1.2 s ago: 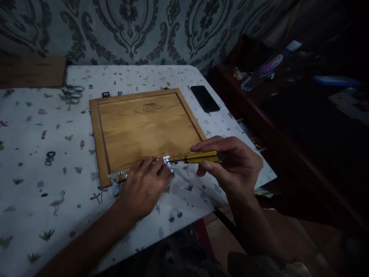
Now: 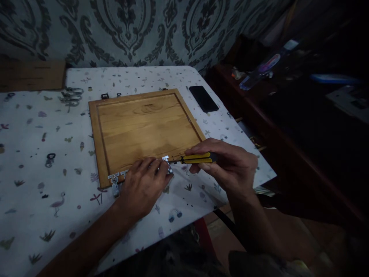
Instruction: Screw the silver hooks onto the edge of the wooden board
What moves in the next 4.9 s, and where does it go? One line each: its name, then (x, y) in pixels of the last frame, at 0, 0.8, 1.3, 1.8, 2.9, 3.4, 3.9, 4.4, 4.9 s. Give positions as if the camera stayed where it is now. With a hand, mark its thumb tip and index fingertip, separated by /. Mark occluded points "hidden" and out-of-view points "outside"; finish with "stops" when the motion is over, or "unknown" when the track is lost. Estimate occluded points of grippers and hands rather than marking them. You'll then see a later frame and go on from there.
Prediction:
yellow and black screwdriver: (194, 158) (203, 155) (209, 175) (189, 181) (191, 184) (191, 185) (191, 182) (199, 147) (198, 151)
left hand: (169, 172)/(165, 167) (171, 169)/(165, 150) (169, 171)/(163, 150) (168, 172)/(164, 151) (163, 178)/(158, 161) stops
right hand: (196, 165)/(193, 151) (209, 155)/(209, 144) (201, 151)/(198, 156) (169, 167)/(170, 169) (167, 170)/(173, 171) (168, 171)/(174, 172) (169, 166)/(174, 170) (206, 139)/(205, 141) (198, 143)/(201, 147)

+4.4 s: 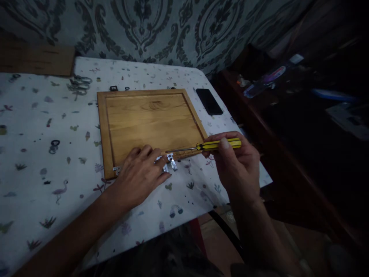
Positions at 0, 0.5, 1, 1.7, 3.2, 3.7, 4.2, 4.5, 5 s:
yellow and black screwdriver: (210, 145) (208, 149) (203, 151) (200, 152) stops
right hand: (219, 137)/(215, 141) (211, 141)/(211, 145) (198, 149)/(201, 149) (197, 154)/(194, 148) (197, 150)/(203, 148) (202, 152)/(202, 143) (199, 155)/(206, 146) (198, 154)/(207, 148) (192, 155)/(213, 150)

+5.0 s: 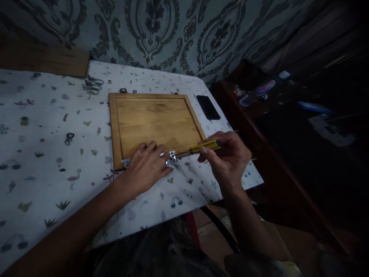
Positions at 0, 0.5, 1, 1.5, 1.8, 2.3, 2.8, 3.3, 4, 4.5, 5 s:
yellow and black screwdriver: (199, 148) (198, 148) (211, 143) (198, 145) (197, 145) (194, 146) (196, 147) (195, 146) stops
right hand: (195, 148)/(212, 146) (194, 147)/(209, 147) (220, 137)/(228, 140) (202, 141)/(208, 141) (200, 142)/(205, 141) (197, 146)/(198, 139) (193, 146)/(205, 143) (203, 146)/(197, 140) (201, 144)/(202, 132) (199, 144)/(203, 138) (195, 143)/(203, 139)

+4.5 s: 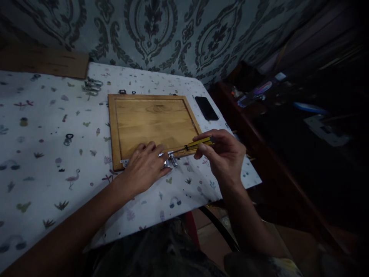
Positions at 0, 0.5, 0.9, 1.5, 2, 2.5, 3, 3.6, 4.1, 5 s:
yellow and black screwdriver: (192, 145) (192, 145) (200, 144) (198, 146) (196, 146) (192, 146) (191, 146) (197, 145) (194, 144) (190, 143)
right hand: (196, 143)/(201, 138) (192, 143)/(201, 139) (206, 141)/(211, 136) (203, 143)/(205, 138) (201, 142)/(203, 136) (194, 144)/(197, 140) (196, 145)/(196, 138) (202, 140)/(206, 135) (202, 139)/(202, 134) (193, 141)/(197, 136)

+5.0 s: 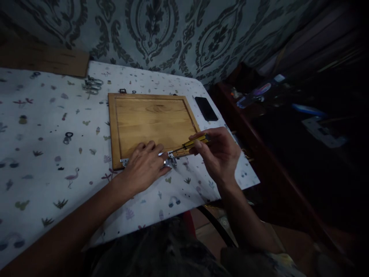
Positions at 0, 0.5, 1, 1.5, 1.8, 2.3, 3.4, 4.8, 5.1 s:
right hand: (193, 141)/(197, 136) (195, 141)/(193, 135) (190, 141)/(199, 139) (206, 138)/(206, 136) (202, 139)/(202, 137) (200, 141)/(201, 138) (196, 143)/(202, 142) (199, 140)/(199, 136) (194, 144)/(193, 139)

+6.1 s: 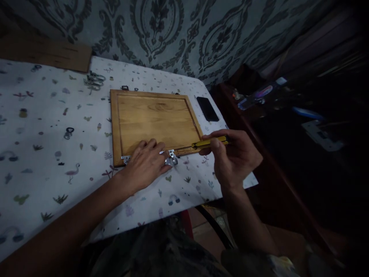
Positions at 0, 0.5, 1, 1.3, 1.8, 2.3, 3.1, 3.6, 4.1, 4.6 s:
yellow and black screwdriver: (201, 144) (197, 146) (195, 147) (196, 146) (195, 146) (195, 146) (194, 145) (203, 140) (196, 144) (193, 144)
right hand: (209, 139)/(210, 136) (202, 140)/(202, 138) (198, 144)/(197, 141) (201, 145)/(198, 140) (197, 144)/(201, 141) (195, 143)/(203, 142) (197, 140)/(204, 140) (214, 134)/(213, 133) (204, 137)/(206, 138) (198, 141)/(198, 135)

